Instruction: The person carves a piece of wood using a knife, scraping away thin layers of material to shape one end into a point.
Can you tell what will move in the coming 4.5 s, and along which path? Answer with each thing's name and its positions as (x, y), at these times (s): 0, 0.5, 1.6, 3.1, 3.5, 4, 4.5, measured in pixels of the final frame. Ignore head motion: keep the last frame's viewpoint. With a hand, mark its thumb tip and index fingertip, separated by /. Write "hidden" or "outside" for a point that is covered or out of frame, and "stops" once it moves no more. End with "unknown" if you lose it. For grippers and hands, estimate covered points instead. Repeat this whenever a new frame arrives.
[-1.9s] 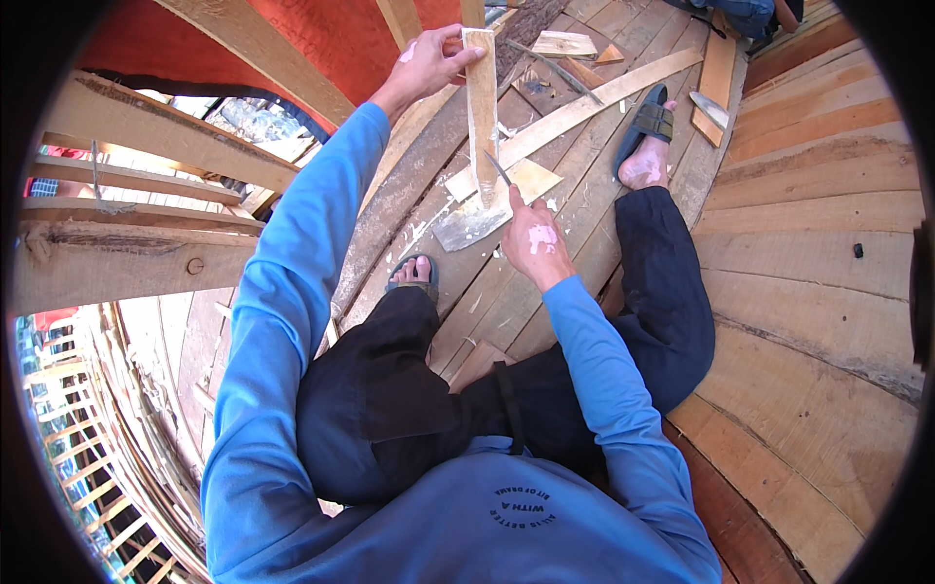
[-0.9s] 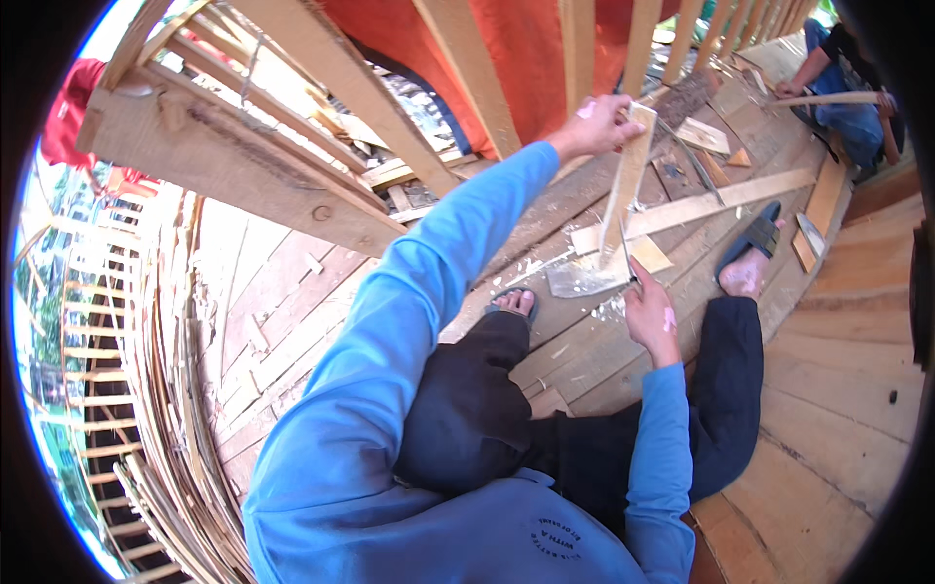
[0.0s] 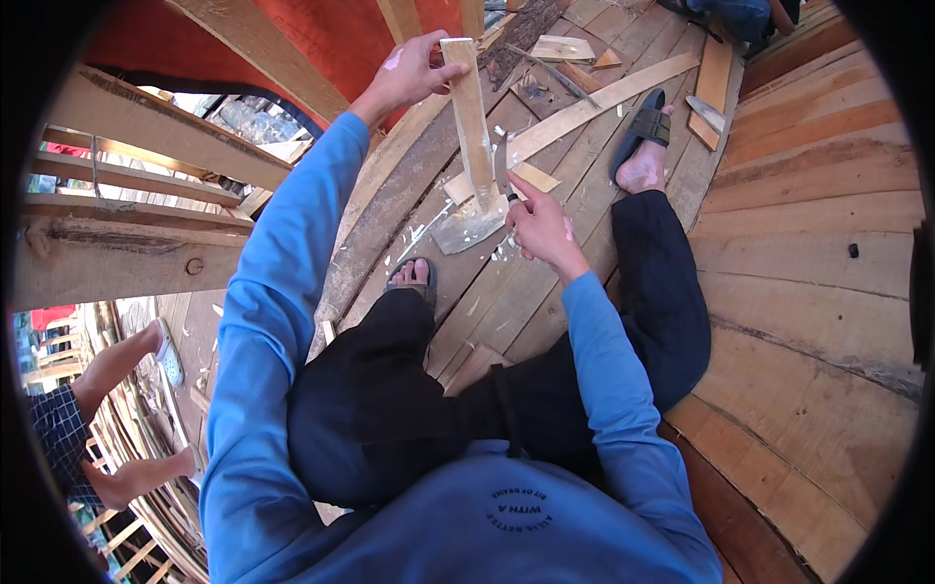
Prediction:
pointed wooden slat: (470, 120) (466, 120) (393, 248) (392, 226) stops
small carving knife: (503, 174) (489, 175) (504, 214) (504, 223) stops
left hand: (468, 66)/(457, 55) (459, 65)/(451, 42) (353, 264)/(355, 276) (346, 237)/(332, 256) stops
right hand: (516, 208)/(509, 175) (503, 207)/(494, 172) (510, 230)/(518, 237) (507, 232)/(515, 238) stops

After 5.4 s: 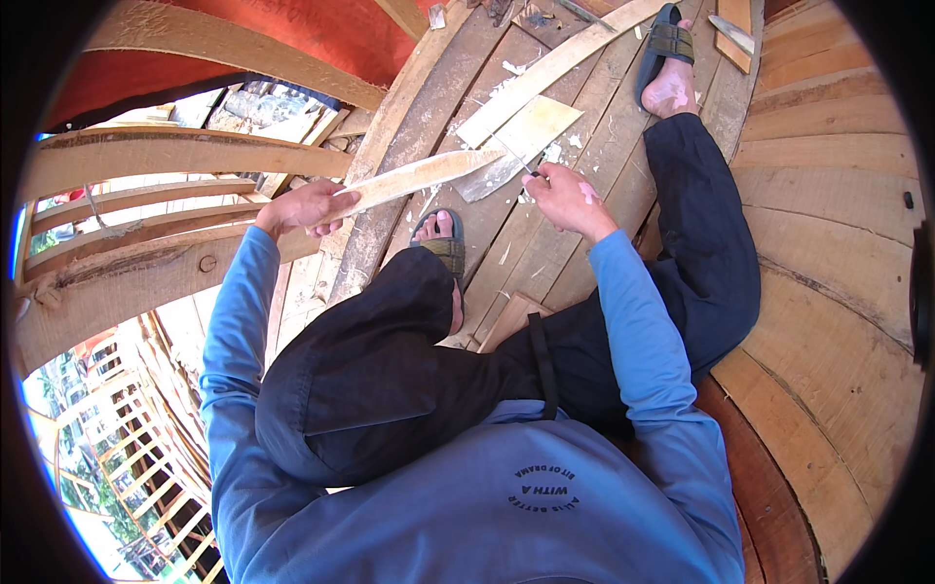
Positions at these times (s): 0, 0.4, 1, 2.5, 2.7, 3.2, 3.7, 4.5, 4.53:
pointed wooden slat: (408, 178) (410, 173) (458, 187) (494, 188) stops
small carving knife: (523, 164) (526, 161) (505, 193) (530, 206) (527, 205) stops
left hand: (359, 193)/(344, 218) (357, 183)/(347, 220) (442, 227)/(446, 232) (492, 232)/(497, 238) (487, 231)/(491, 239) (484, 230)/(486, 238) (483, 230)/(490, 238) (464, 210)/(491, 235) (464, 211)/(491, 235)
right hand: (528, 181)/(537, 183) (528, 174)/(537, 178) (513, 213)/(520, 230) (536, 222)/(541, 246) (530, 221)/(536, 242) stops

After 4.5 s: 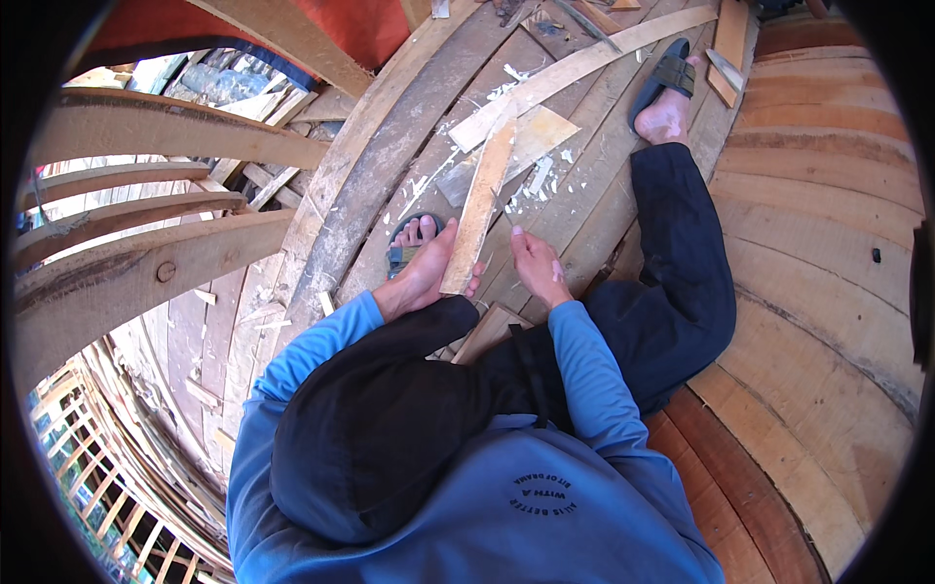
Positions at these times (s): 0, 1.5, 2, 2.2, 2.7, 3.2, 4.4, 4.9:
left hand: (454, 218)/(479, 245) (469, 232)/(475, 242) (470, 230)/(475, 242) (470, 230)/(475, 241) (471, 228)/(479, 242) (469, 227)/(475, 239) (475, 222)/(475, 237) (476, 223)/(473, 241)

